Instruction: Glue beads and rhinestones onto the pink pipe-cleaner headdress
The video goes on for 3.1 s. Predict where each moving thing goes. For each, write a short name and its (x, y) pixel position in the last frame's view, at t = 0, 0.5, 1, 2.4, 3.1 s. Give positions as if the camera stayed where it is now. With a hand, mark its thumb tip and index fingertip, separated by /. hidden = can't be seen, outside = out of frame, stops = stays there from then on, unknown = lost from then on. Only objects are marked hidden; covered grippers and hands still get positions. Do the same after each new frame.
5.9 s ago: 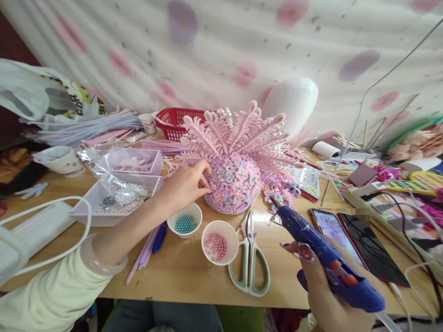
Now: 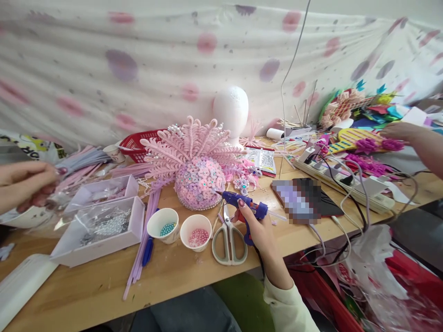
blue hot glue gun: (245, 206) (267, 211) (274, 212) (270, 213) (266, 211)
right hand: (239, 200)/(237, 220) (263, 204)/(251, 219) (267, 204)/(256, 217) (263, 207)/(252, 218) (262, 205)/(249, 220)

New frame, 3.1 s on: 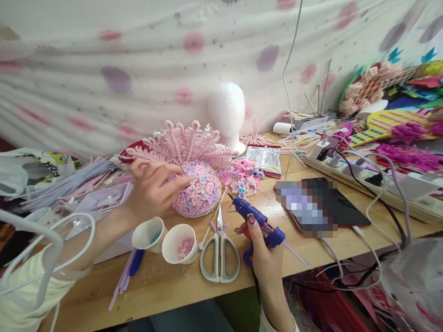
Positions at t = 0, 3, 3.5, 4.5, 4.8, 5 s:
blue hot glue gun: (257, 221) (229, 227) (206, 223) (210, 226) (229, 221) (234, 222)
left hand: (178, 181)/(190, 181) (100, 232)/(110, 235) unknown
right hand: (250, 215)/(240, 231) (215, 227)/(224, 237) (200, 226)/(209, 233) (203, 228)/(213, 236) (217, 220)/(226, 228) (221, 220)/(230, 226)

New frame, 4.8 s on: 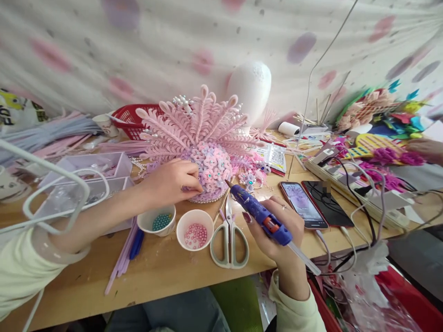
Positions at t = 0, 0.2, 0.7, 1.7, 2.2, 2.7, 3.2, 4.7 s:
blue hot glue gun: (260, 214) (265, 215) (266, 215) (293, 217) (299, 202) (265, 184) (237, 211) (210, 206)
left hand: (198, 186)/(198, 194) (199, 184)/(200, 190) (199, 186)/(198, 181) (169, 213)/(151, 202) (157, 176)/(161, 187) (183, 151)/(187, 171) (88, 189)/(97, 190) (82, 193)/(105, 196)
right hand: (245, 211)/(254, 220) (250, 211)/(259, 218) (251, 212)/(260, 220) (273, 214)/(274, 223) (317, 187)/(289, 196) (275, 166)/(255, 177) (228, 216)/(241, 221) (204, 205)/(217, 211)

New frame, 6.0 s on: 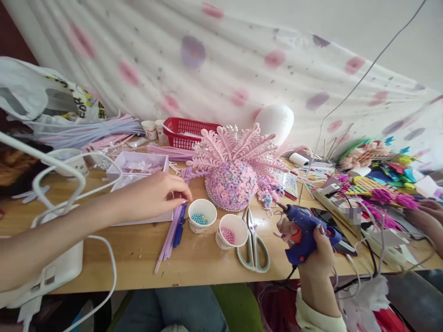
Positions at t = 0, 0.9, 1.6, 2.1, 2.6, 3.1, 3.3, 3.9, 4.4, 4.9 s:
blue hot glue gun: (309, 230) (311, 234) (307, 234) (307, 234) (306, 234) (305, 233) (307, 233) (278, 199) (259, 195) (255, 212)
pink pipe-cleaner headdress: (233, 171) (233, 171) (233, 171) (233, 171) (233, 171) (233, 171) (233, 171) (232, 169) (222, 165) (224, 166)
left hand: (182, 197)/(188, 205) (211, 203)/(210, 211) (223, 195)/(215, 197) (222, 195)/(216, 192) (223, 191)/(215, 189) (224, 191)/(214, 191) (219, 171)/(210, 183) (217, 170)/(217, 167) (209, 166)/(215, 162) (187, 165)/(190, 169)
right hand: (315, 225)/(293, 233) (322, 232)/(298, 242) (315, 231)/(294, 240) (315, 231)/(292, 240) (314, 230)/(291, 240) (314, 230)/(292, 239) (316, 228)/(294, 239) (284, 190)/(276, 196) (265, 186)/(253, 197) (245, 219)/(254, 219)

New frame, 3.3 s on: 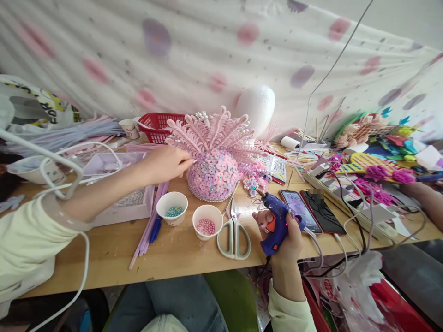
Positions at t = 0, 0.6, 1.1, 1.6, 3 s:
blue hot glue gun: (280, 216) (253, 184) (232, 182) (228, 200) (224, 199)
pink pipe-cleaner headdress: (213, 160) (211, 160) (199, 156) stops
left hand: (192, 162)/(184, 175) (194, 162)/(196, 159) (186, 158)/(194, 154) (156, 159)/(161, 163) (168, 201)/(171, 208)
right hand: (288, 210)/(268, 223) (257, 174)/(252, 181) (236, 172)/(228, 185) (217, 208)/(228, 207) (218, 200)/(222, 200)

